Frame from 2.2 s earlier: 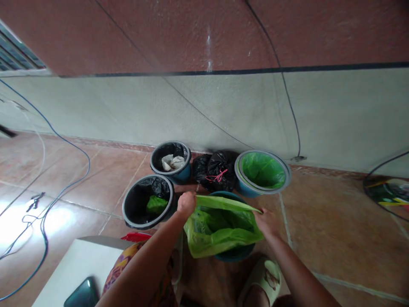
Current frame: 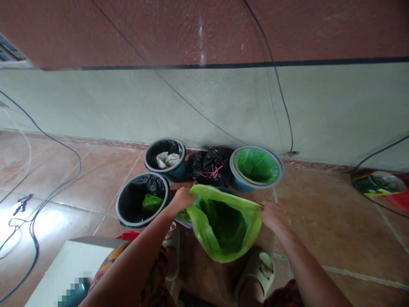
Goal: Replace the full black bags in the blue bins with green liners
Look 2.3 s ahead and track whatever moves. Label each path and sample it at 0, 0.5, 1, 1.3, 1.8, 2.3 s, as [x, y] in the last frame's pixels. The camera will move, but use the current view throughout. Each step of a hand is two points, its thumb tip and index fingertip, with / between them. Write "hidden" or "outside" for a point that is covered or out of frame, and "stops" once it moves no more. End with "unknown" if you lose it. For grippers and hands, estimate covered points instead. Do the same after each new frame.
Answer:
left hand: [198, 199]/[197, 202] [204, 212]/[200, 215] [190, 197]/[188, 197] [201, 199]/[200, 191] [201, 189]/[203, 187] [209, 200]/[209, 200]
right hand: [262, 208]/[261, 211] [260, 207]/[260, 212] [267, 216]/[264, 218] [246, 211]/[247, 202] [252, 199]/[250, 200] [244, 204]/[244, 207]

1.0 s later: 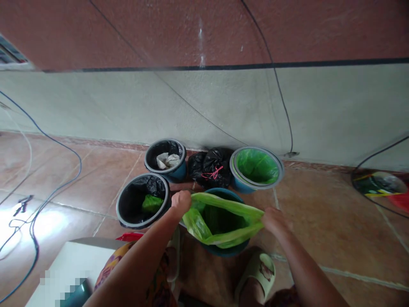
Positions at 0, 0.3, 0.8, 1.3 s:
green plastic liner: [222, 221] [221, 226] [223, 222] [224, 229]
left hand: [190, 198]/[188, 198] [201, 200]/[200, 192] [201, 190]/[203, 188] [209, 201]/[209, 201]
right hand: [267, 217]/[264, 219] [246, 212]/[247, 203] [252, 200]/[250, 201] [244, 205]/[244, 208]

